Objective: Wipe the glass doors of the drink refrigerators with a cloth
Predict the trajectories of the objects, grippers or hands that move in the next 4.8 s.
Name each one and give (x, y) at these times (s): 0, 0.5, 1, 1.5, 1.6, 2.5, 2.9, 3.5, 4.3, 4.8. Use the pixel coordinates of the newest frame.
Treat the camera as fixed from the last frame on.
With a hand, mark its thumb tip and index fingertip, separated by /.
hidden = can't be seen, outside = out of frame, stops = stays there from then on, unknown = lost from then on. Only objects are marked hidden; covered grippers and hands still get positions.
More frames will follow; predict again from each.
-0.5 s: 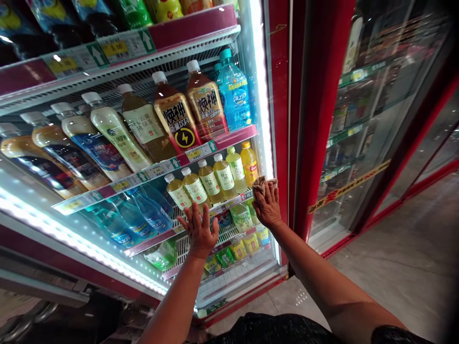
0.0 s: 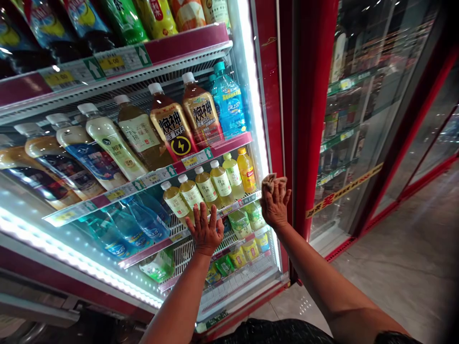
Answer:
brown patterned cloth: (273, 184) (279, 179) (278, 170) (268, 179) (265, 173) (252, 184) (249, 189) (245, 187) (227, 201) (219, 203)
left hand: (218, 219)/(213, 205) (219, 219)/(214, 205) (219, 219)/(214, 207) (219, 219)/(213, 207) (219, 220)/(213, 207) (219, 220)/(214, 206) (219, 220)/(215, 206) (218, 221)/(213, 206) (201, 236)/(201, 219) (188, 242)/(187, 225)
right hand: (261, 197)/(264, 183) (264, 193)/(270, 178) (264, 186)/(269, 170) (254, 194)/(255, 179) (252, 192)/(254, 175) (244, 201)/(240, 188) (242, 204)/(236, 192) (236, 205)/(234, 190) (221, 218)/(214, 204) (216, 216)/(208, 205)

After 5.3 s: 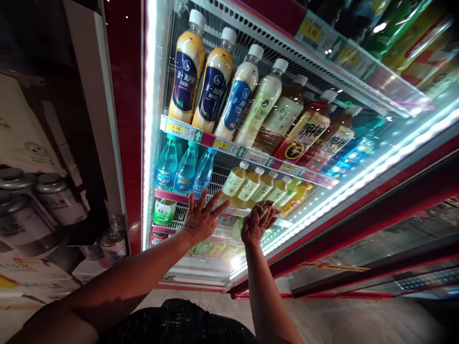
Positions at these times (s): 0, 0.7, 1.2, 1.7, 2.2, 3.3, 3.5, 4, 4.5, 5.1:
brown patterned cloth: (265, 212) (262, 209) (254, 206) (239, 203) (226, 202) (214, 192) (199, 186) (193, 178) (172, 176) (157, 191)
left hand: (216, 215)/(229, 200) (200, 213)/(206, 196) (199, 215)/(206, 198) (194, 216)/(199, 197) (183, 213)/(190, 196) (167, 211)/(172, 194) (167, 213)/(171, 195) (158, 216)/(164, 200) (150, 224)/(143, 204) (152, 225)/(137, 206)
right hand: (247, 218)/(256, 207) (242, 213)/(254, 203) (235, 210)/(245, 199) (221, 209)/(228, 196) (210, 209)/(214, 196) (198, 201)/(201, 188) (184, 197)/(187, 184) (176, 192)/(177, 178) (157, 191)/(153, 176) (144, 200)/(131, 190)

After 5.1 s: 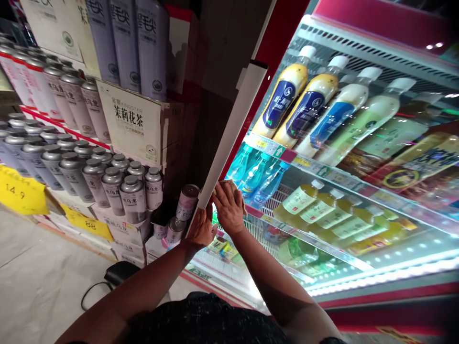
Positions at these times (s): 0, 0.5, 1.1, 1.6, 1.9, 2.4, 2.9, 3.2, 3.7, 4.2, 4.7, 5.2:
brown patterned cloth: (229, 195) (236, 185) (264, 185) (279, 193) (277, 194) (301, 202) (309, 212) (337, 221) (361, 233) (384, 244) (390, 250) (405, 263)
left hand: (214, 223)/(210, 204) (226, 211)/(219, 192) (238, 196)/(234, 176) (244, 192)/(242, 173) (246, 192)/(243, 174) (263, 203)/(271, 188) (282, 210)/(294, 196) (279, 209)/(292, 195) (277, 209)/(283, 192) (278, 209)/(282, 191) (279, 210)/(272, 187) (282, 211)/(269, 187)
right hand: (218, 201)/(210, 190) (225, 197)/(217, 184) (249, 195)/(247, 179) (264, 201)/(265, 186) (265, 203)/(266, 190) (286, 211)/(290, 198) (295, 222)/(300, 210) (312, 225)/(324, 213) (329, 234)/(352, 226) (344, 241)/(374, 235) (350, 249)/(374, 241) (361, 256)/(394, 253)

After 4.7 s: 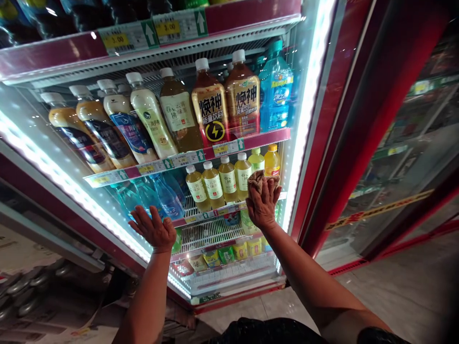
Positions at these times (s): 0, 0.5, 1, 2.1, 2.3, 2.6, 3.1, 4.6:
brown patterned cloth: (262, 183) (275, 183) (292, 186) (320, 157) (304, 172) (319, 152) (309, 152) (240, 181)
left hand: (168, 218)/(150, 204) (170, 217)/(150, 205) (170, 218)/(149, 207) (173, 219)/(152, 207) (173, 220)/(154, 208) (172, 220)/(154, 209) (174, 222)/(157, 212) (176, 228)/(160, 218)
right hand: (247, 200)/(246, 185) (258, 199)/(261, 184) (274, 199)/(281, 185) (293, 176)/(306, 156) (285, 187)/(291, 169) (293, 169)/(303, 151) (285, 168)/(299, 149) (225, 198)/(229, 179)

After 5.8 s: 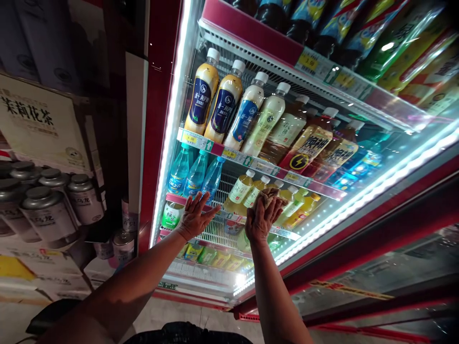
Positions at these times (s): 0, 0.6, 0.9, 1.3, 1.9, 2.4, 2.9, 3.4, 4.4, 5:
brown patterned cloth: (268, 201) (264, 198) (248, 191) (243, 187) (226, 188) (217, 180) (203, 181) (192, 173) (169, 172) (134, 84)
left hand: (212, 214)/(219, 206) (200, 215)/(212, 207) (190, 203)/(193, 188) (180, 203)/(181, 185) (178, 204)/(183, 186) (179, 203)/(183, 186) (179, 204)/(182, 187) (179, 207)/(179, 189) (170, 206)/(159, 185) (168, 211)/(161, 187)
right hand: (249, 209)/(258, 196) (242, 202)/(254, 189) (230, 201)/(238, 186) (222, 195)/(232, 182) (215, 200)/(213, 188) (208, 196)/(205, 183) (199, 197)/(192, 182) (191, 193)/(182, 176) (158, 186)/(143, 176) (138, 125)/(111, 92)

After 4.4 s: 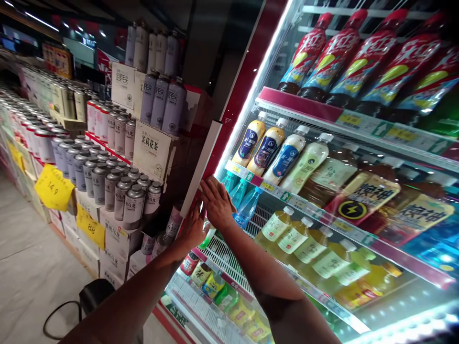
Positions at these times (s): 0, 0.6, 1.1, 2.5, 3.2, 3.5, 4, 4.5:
brown patterned cloth: (214, 191) (213, 136) (191, 204) (245, 131) (217, 181) (226, 164) (235, 180) (242, 184)
left hand: (207, 222)/(204, 201) (205, 225)/(205, 202) (205, 246)/(205, 229) (207, 207)/(204, 186) (211, 214)/(209, 183) (214, 202)/(212, 172) (218, 191)/(211, 165) (220, 191)/(217, 170)
right hand: (205, 200)/(197, 190) (208, 157)/(201, 139) (184, 216)/(176, 209) (230, 145)/(221, 127) (203, 188)/(198, 175) (214, 178)/(211, 163) (222, 190)/(220, 172) (229, 196)/(228, 178)

